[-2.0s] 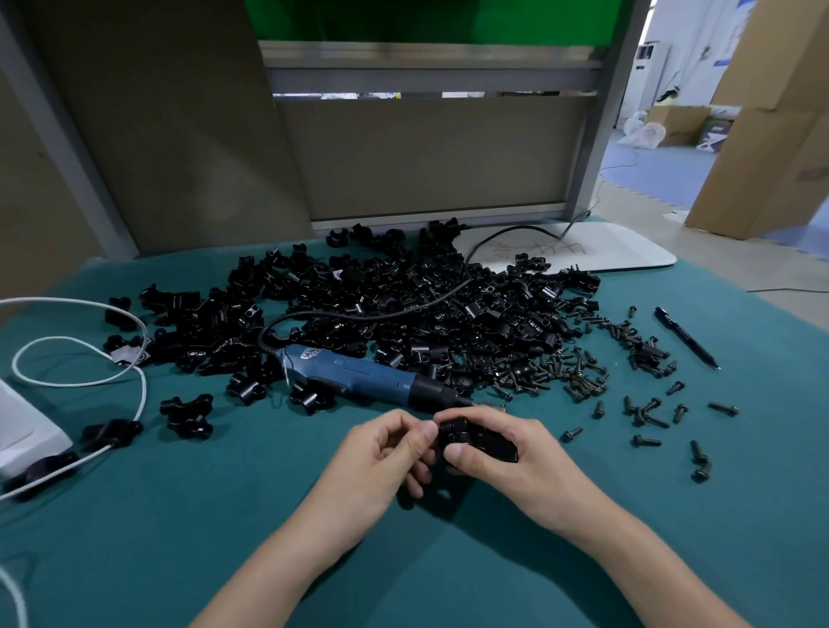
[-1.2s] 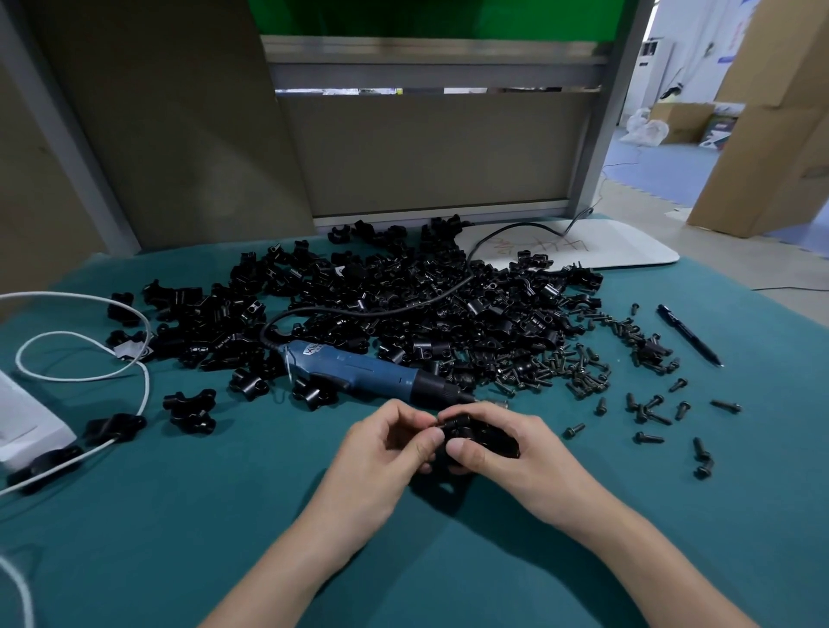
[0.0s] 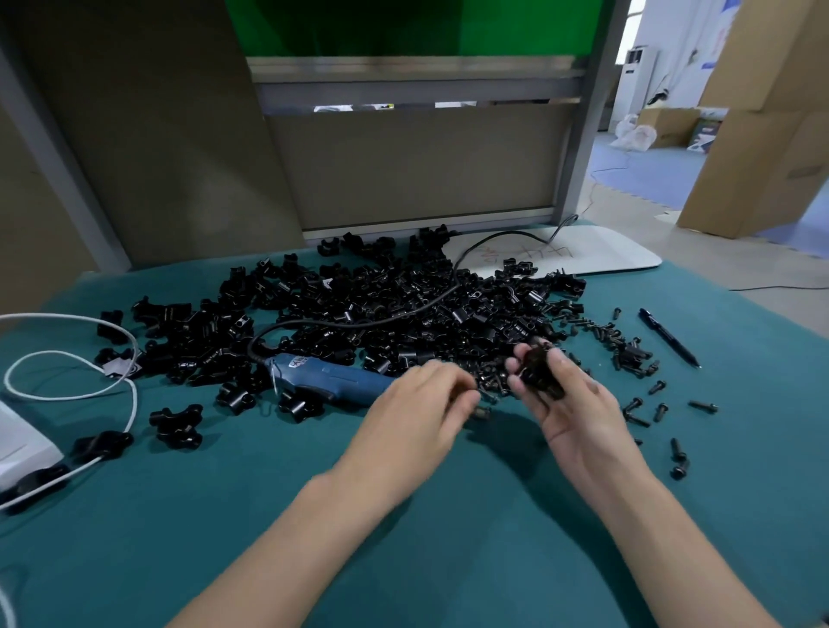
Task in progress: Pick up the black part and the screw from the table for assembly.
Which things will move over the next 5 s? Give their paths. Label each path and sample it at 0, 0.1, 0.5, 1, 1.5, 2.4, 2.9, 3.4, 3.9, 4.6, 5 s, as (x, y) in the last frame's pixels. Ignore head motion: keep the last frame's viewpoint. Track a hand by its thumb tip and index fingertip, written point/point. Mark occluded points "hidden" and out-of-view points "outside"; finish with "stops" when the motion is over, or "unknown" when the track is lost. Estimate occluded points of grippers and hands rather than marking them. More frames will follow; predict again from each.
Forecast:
black metal clamp part: (539, 370) (562, 369) (557, 371) (444, 396) (437, 408) (439, 414) (437, 418) (436, 421) (436, 428) (441, 424) (441, 422)
dark flange screw: hidden hidden hidden (407, 400) (411, 408) (422, 432) (421, 433) (419, 428) hidden hidden hidden
left hand: (478, 387)/(477, 385) (498, 383)/(503, 367) (502, 378)/(511, 365) (402, 405)/(401, 385) (416, 413)/(417, 401) (420, 432)/(425, 425) (419, 433)/(422, 430) (421, 429)/(419, 449) (413, 455)/(414, 453) (423, 445)/(421, 444) (418, 427)/(416, 437)
right hand: (549, 356)/(525, 347) (577, 349)/(549, 348) (567, 354)/(540, 353) (451, 379)/(422, 377) (443, 390)/(423, 380) (438, 394)/(420, 382) (436, 402)/(418, 394) (433, 411)/(416, 397) (432, 418)/(412, 409) (438, 413)/(418, 405) (442, 409)/(423, 396)

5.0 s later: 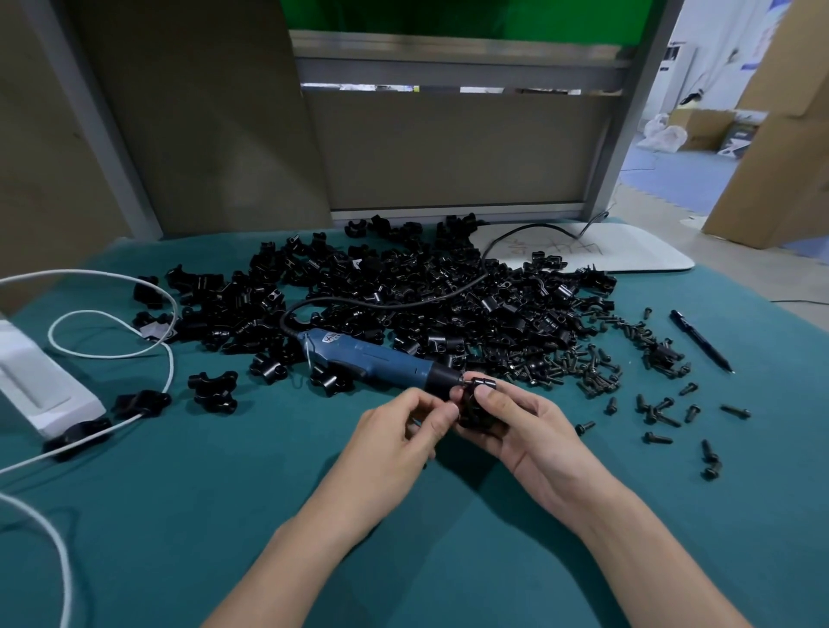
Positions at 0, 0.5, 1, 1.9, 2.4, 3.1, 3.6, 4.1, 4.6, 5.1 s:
black metal clamp part: (475, 405) (473, 409) (476, 410) (478, 409) (480, 418) (473, 417) (470, 402) (433, 377) (563, 346) (530, 351)
blue electric screwdriver: (383, 363) (383, 363) (383, 363) (383, 363) (383, 363) (383, 363) (383, 363) (366, 350) (385, 279) (389, 299)
left hand: (455, 408)/(451, 418) (459, 441)/(457, 428) (461, 421)/(455, 434) (454, 411)/(452, 444) (453, 432)/(452, 442) (436, 393)/(441, 432) (402, 378)/(410, 382) (397, 325)/(404, 356) (391, 238)/(387, 254) (384, 259)/(381, 274)
right hand: (479, 392)/(457, 379) (475, 397)/(452, 386) (474, 399)/(454, 388) (471, 394)/(455, 378) (462, 406)/(448, 390) (448, 422)/(438, 395) (454, 399)/(440, 375) (409, 377)/(399, 363) (573, 336)/(553, 325) (536, 340)/(523, 327)

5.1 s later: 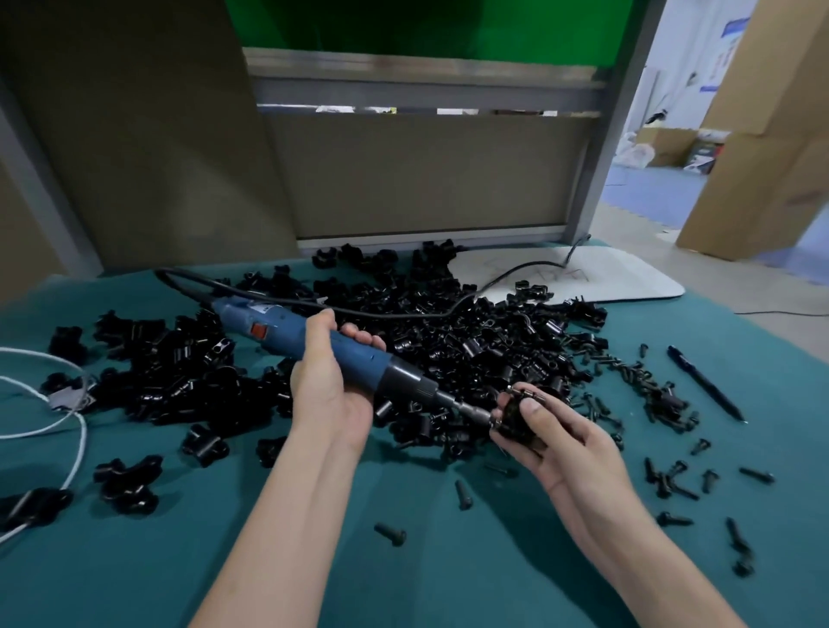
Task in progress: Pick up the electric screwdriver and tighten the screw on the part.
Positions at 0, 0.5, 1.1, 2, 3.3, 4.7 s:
black metal clamp part: (521, 418) (526, 417) (527, 419) (531, 421) (514, 438) (520, 447)
blue electric screwdriver: (350, 359) (363, 365) (364, 364) (361, 372) (336, 385) (340, 381)
left hand: (344, 308)/(340, 327) (359, 319)/(355, 334) (368, 323)/(361, 333) (350, 324)/(354, 344) (265, 343)/(316, 355) (253, 330)/(319, 335)
right hand: (528, 406)/(511, 387) (531, 407)/(512, 390) (533, 411)/(516, 389) (524, 409)/(516, 377) (493, 447)/(488, 403) (510, 428)/(499, 410)

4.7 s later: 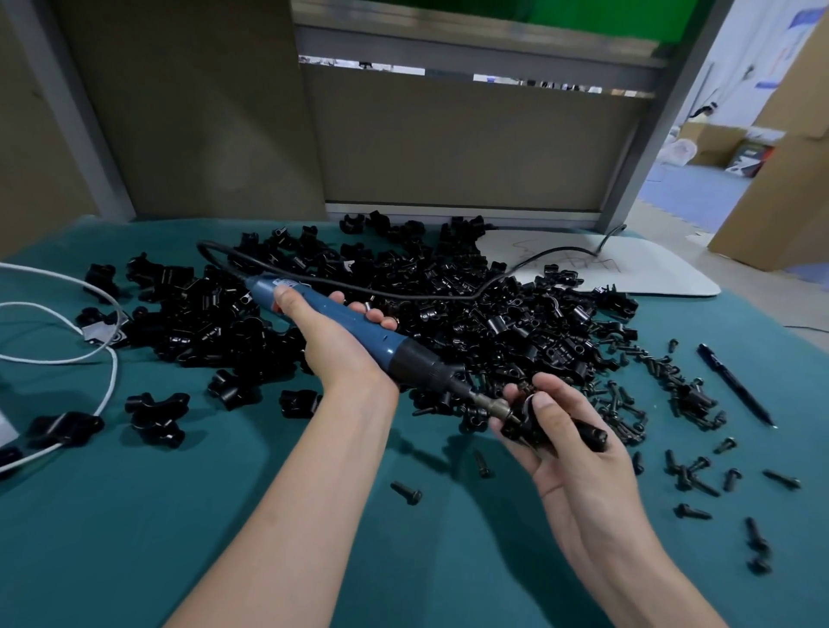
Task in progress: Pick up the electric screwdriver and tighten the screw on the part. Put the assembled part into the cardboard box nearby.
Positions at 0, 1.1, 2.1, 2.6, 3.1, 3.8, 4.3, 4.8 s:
black metal clamp part: (547, 422) (561, 425) (508, 446) (511, 455) (511, 454) (509, 457) (506, 458) (494, 474)
blue electric screwdriver: (368, 339) (340, 344) (338, 377) stops
left hand: (286, 280)/(349, 293) (282, 280)/(317, 302) (484, 442)/(478, 446) (490, 467)/(490, 457) (485, 466)/(489, 458) (487, 463)/(485, 472) (477, 447)/(475, 449) (470, 444)/(467, 463)
right hand: (538, 403)/(528, 384) (551, 401)/(532, 374) (498, 430)/(475, 399) (504, 433)/(475, 404) (496, 431)/(478, 401) (504, 438)/(478, 407) (505, 443)/(476, 409) (480, 472)/(456, 417)

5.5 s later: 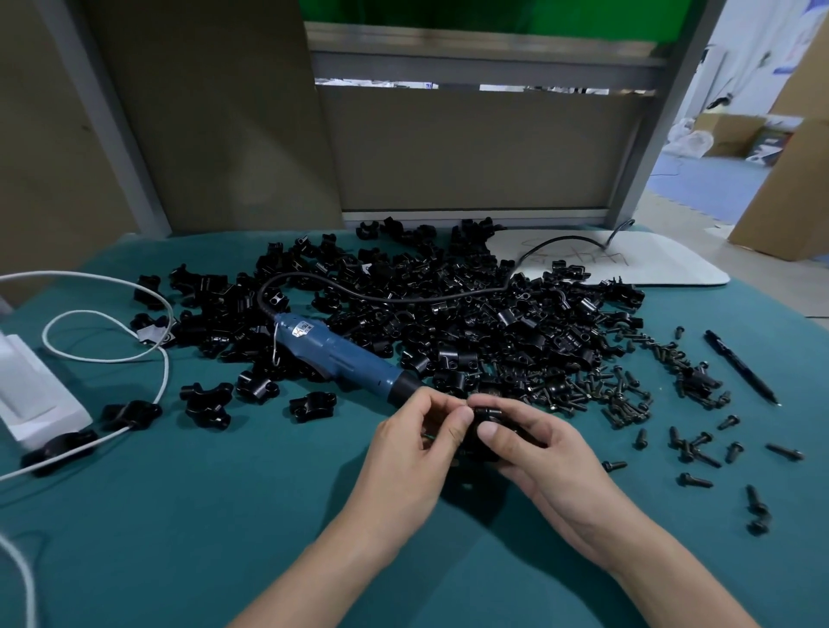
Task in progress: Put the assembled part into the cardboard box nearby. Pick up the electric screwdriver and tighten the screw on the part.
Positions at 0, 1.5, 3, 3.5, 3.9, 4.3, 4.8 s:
black metal clamp part: (490, 434) (494, 438) (496, 442) (497, 429) (527, 409) (552, 397) (546, 388)
blue electric screwdriver: (359, 364) (359, 364) (359, 364) (359, 364) (371, 372) (372, 311) (387, 321)
left hand: (469, 408)/(472, 413) (464, 416)/(468, 416) (463, 419)/(467, 439) (456, 394)/(458, 399) (379, 330)/(298, 342) (376, 269)/(377, 281) (383, 281)/(379, 294)
right hand: (479, 429)/(466, 399) (477, 440)/(462, 417) (475, 444)/(463, 414) (484, 416)/(470, 401) (521, 397)/(506, 374) (537, 392)/(523, 369) (531, 376)/(523, 363)

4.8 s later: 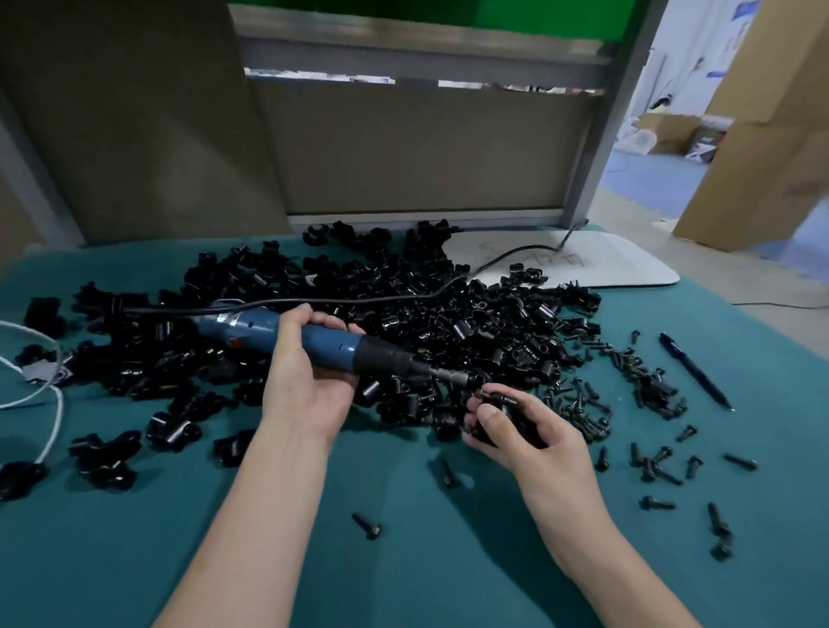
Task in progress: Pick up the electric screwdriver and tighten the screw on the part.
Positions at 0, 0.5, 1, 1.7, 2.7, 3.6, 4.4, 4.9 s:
black metal clamp part: (503, 418) (502, 425) (501, 427) (500, 428) (503, 427) (518, 416) (519, 432) (501, 466)
blue electric screwdriver: (326, 346) (338, 356) (341, 359) (342, 361) (348, 361) (343, 352) (356, 362) (351, 357)
left hand: (321, 300)/(315, 317) (337, 310)/(333, 329) (341, 314)/(335, 330) (343, 316)/(337, 335) (351, 318)/(343, 332) (347, 306)/(341, 322) (365, 327)/(359, 339) (369, 321)/(359, 334)
right hand: (485, 409)/(478, 388) (485, 420)/(476, 393) (483, 417)/(475, 392) (488, 417)/(478, 388) (489, 416)/(483, 384) (524, 397)/(506, 383) (508, 408)/(495, 393) (502, 412)/(503, 376)

